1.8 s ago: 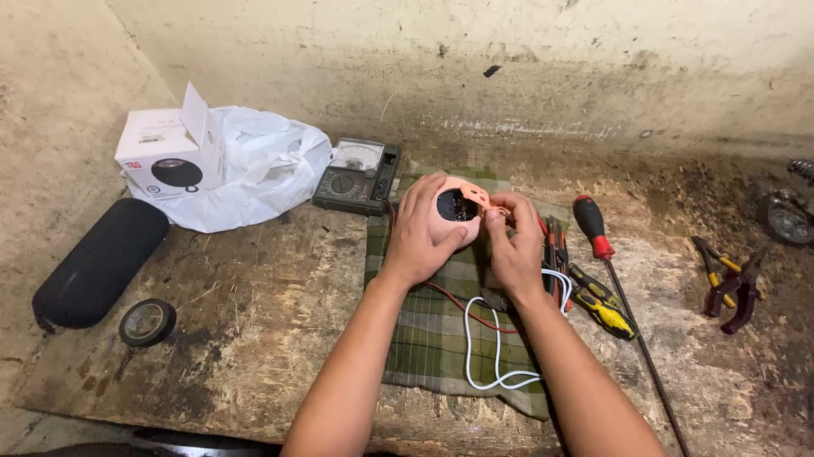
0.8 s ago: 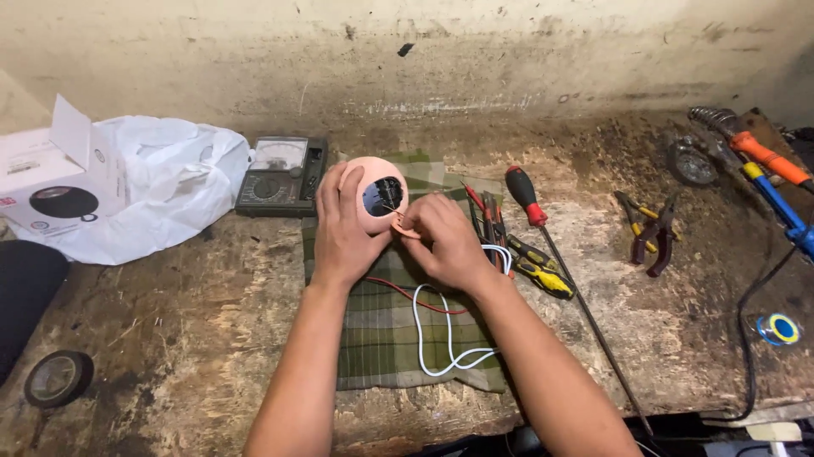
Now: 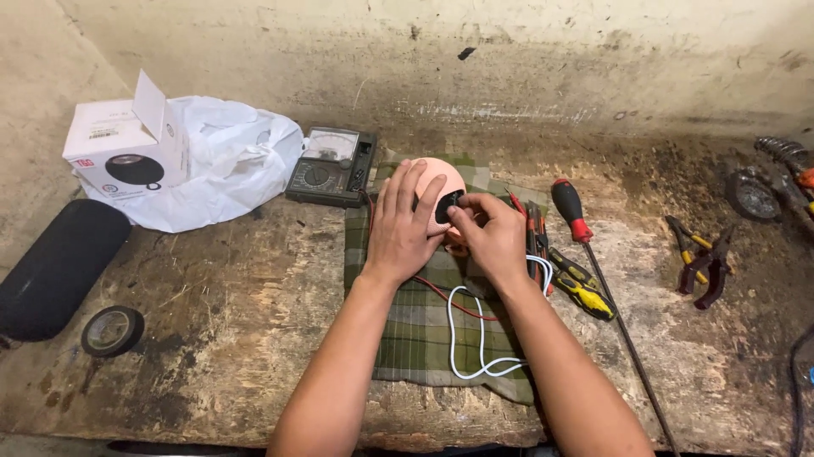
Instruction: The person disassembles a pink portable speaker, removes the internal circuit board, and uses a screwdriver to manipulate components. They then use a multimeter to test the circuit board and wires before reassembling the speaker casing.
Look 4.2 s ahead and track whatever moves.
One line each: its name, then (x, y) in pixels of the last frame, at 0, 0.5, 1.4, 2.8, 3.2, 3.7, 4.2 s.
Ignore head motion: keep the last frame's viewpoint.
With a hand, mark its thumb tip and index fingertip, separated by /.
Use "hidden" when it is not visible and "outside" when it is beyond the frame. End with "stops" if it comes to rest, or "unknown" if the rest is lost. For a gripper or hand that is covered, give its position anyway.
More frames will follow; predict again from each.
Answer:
pink round speaker: (432, 194) (436, 195) (432, 200) (431, 197) (434, 185) (428, 182) (418, 181)
green circuit board: (454, 203) (455, 209) (451, 206) (449, 210) (463, 218) (445, 224) (451, 219)
left hand: (443, 232)/(444, 176) (445, 231)/(449, 178) (439, 239)/(441, 178) (444, 233)/(437, 178) (447, 223)/(445, 186) (423, 223)/(429, 185) (429, 208)/(424, 189)
right hand: (453, 211)/(459, 201) (455, 210)/(461, 211) (459, 214)/(465, 216) (466, 215)/(460, 201) (486, 212)/(478, 210) (466, 225)/(461, 219) (461, 231)/(486, 213)

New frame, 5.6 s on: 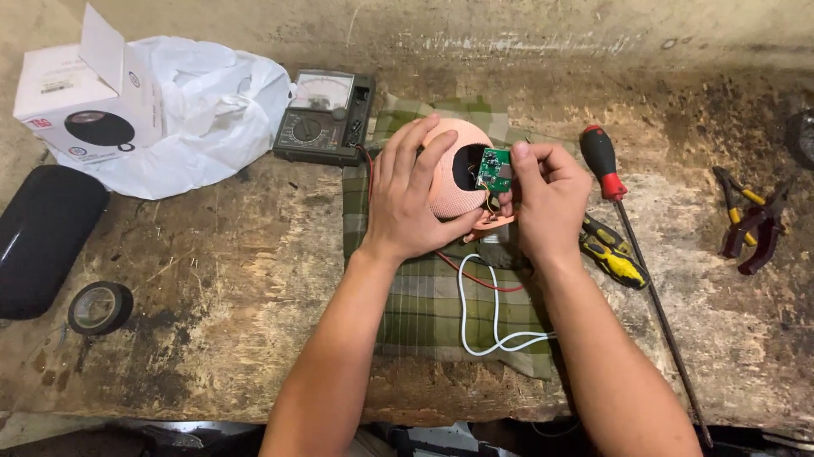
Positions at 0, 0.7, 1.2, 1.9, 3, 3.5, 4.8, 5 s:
pink round speaker: (452, 168) (454, 168) (452, 169) (451, 168) (428, 154) (424, 152) stops
pink speaker cover panel with loop: (491, 223) (491, 223) (491, 223) (491, 223) (481, 198) (479, 184) (470, 185) (470, 186)
green circuit board: (496, 170) (495, 170) (494, 170) (491, 167) (431, 140) stops
left hand: (482, 208)/(455, 133) (482, 209)/(457, 135) (482, 209)/(457, 136) (479, 208)/(451, 133) (461, 188)/(430, 120) (451, 185)/(418, 130) (446, 179)/(395, 113) (450, 186)/(397, 114)
right hand: (523, 145)/(514, 158) (519, 146)/(512, 159) (518, 145)/(511, 160) (521, 148)/(508, 159) (480, 176)/(474, 148) (500, 157)/(500, 143) (490, 162)/(484, 159) (490, 160)/(484, 158)

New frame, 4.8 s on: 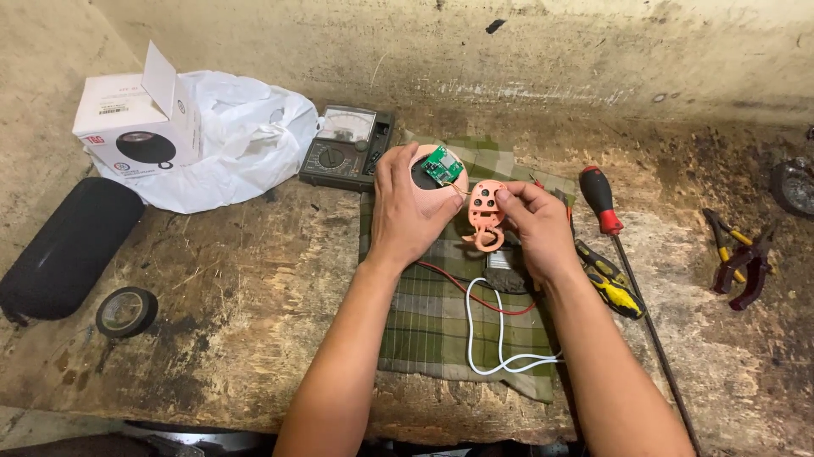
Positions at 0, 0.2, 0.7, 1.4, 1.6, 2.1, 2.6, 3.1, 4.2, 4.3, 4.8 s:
pink speaker cover panel with loop: (485, 209) (485, 210) (485, 198) (484, 197) (480, 204) (477, 211) (475, 219) (474, 223) (468, 224) stops
yellow and black screwdriver: (613, 293) (613, 293) (613, 293) (613, 293) (613, 293) (613, 293) (613, 293) hidden (548, 223) (538, 233) (525, 243)
left hand: (459, 207)/(416, 146) (462, 213)/(417, 147) (458, 207)/(410, 144) (457, 215)/(414, 142) (459, 218)/(418, 142) (443, 209)/(406, 139) (474, 223)/(461, 230) (462, 221)/(467, 218) (454, 227)/(462, 212) stops
right hand: (498, 193)/(492, 191) (498, 191)/(492, 190) (499, 208)/(499, 205) (500, 210)/(497, 209) (488, 218)/(492, 213) (479, 230)/(493, 220) (467, 232)/(490, 222) (578, 227)/(588, 207) (554, 221)/(590, 210) (546, 223)/(577, 212) (528, 239)/(558, 236)

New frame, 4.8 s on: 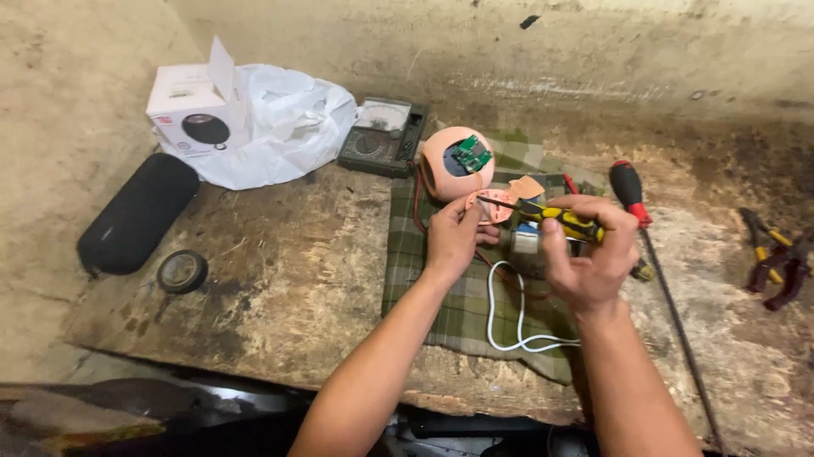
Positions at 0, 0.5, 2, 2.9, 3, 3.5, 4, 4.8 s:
pink speaker cover panel with loop: (492, 206) (496, 203) (492, 213) (479, 217) (480, 217) (486, 216) stops
yellow and black screwdriver: (544, 213) (539, 211) (547, 188) (579, 190) (571, 189) (557, 168) (589, 183) (514, 210)
left hand: (477, 209)/(489, 202) (482, 205)/(495, 209) (478, 209)/(490, 206) (481, 209)/(490, 227) (480, 207)/(493, 223) (479, 210)/(489, 225) (481, 212)/(494, 214) (429, 194)/(444, 195)
right hand: (548, 213)/(577, 211) (553, 209)/(565, 201) (527, 191)/(553, 184) (505, 197)/(510, 211) (498, 199)/(504, 208) (488, 184)/(497, 181) (512, 199)/(513, 205) (488, 204)/(490, 201)

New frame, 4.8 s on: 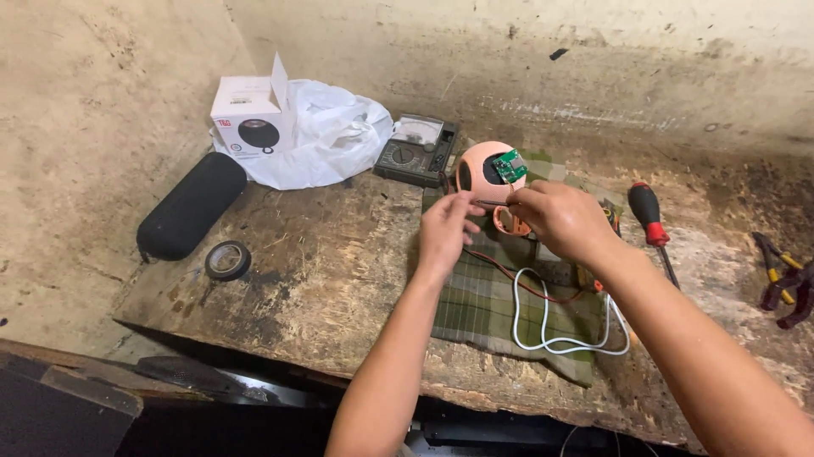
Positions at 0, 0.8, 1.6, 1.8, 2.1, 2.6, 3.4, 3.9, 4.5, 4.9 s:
yellow and black screwdriver: (541, 213) hidden (559, 238) (595, 206) (616, 162) (593, 203) (570, 207) (556, 227) (560, 229) (540, 226)
left hand: (462, 197)/(474, 199) (294, 238)/(291, 242) (324, 206)/(298, 198) (493, 220)/(471, 214) (529, 234)/(503, 230) (518, 224)/(511, 218) (513, 225)/(512, 220) (508, 220)/(506, 215) (506, 225)/(503, 217) (505, 227)/(503, 220)
right hand: (515, 209)/(517, 206) (760, 433)/(740, 431) (539, 252)/(545, 223) (575, 210)/(589, 180) (616, 191)/(629, 163) (607, 207)/(637, 178) (588, 212)/(608, 191) (552, 240)/(567, 227) (557, 232)/(567, 223) (558, 231)/(562, 222)

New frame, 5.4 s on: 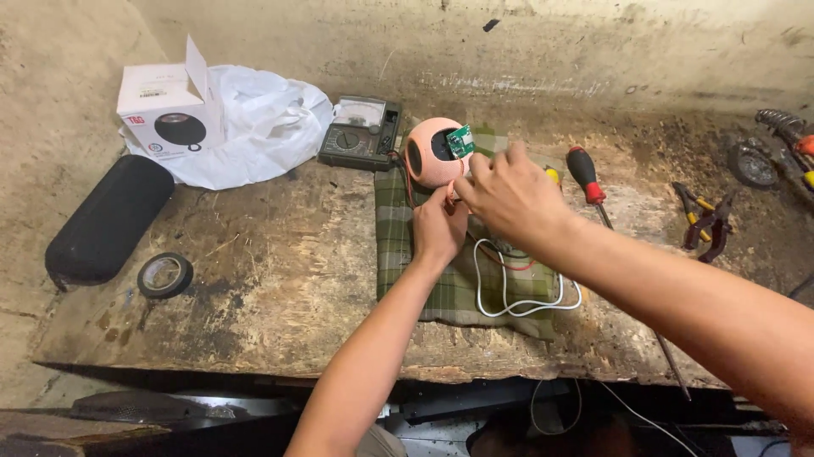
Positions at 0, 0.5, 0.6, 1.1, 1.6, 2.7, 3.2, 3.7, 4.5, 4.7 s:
pink speaker cover panel with loop: (453, 194) (451, 192) (453, 192) (463, 197) (467, 194) (464, 194) (463, 201) (464, 195) (467, 184) hidden
yellow and black screwdriver: (549, 178) (544, 186) (542, 168) (567, 171) (559, 192) (583, 189) stops
left hand: (462, 201)/(460, 201) (464, 198)/(461, 205) (463, 200)/(459, 205) (468, 204)/(457, 196) (452, 192)/(452, 187) (289, 240)/(285, 244) (455, 171)/(445, 184) (461, 211)/(451, 222) (474, 181)/(477, 170) (477, 170)/(477, 158)
right hand: (484, 192)/(482, 191) (477, 189)/(478, 188) (479, 187)/(475, 185) (498, 184)/(501, 186) (479, 195)/(486, 194) (467, 185)/(473, 180) (475, 176)/(477, 176) (485, 220)/(488, 232) (481, 176)/(476, 165) (481, 156)/(477, 158)

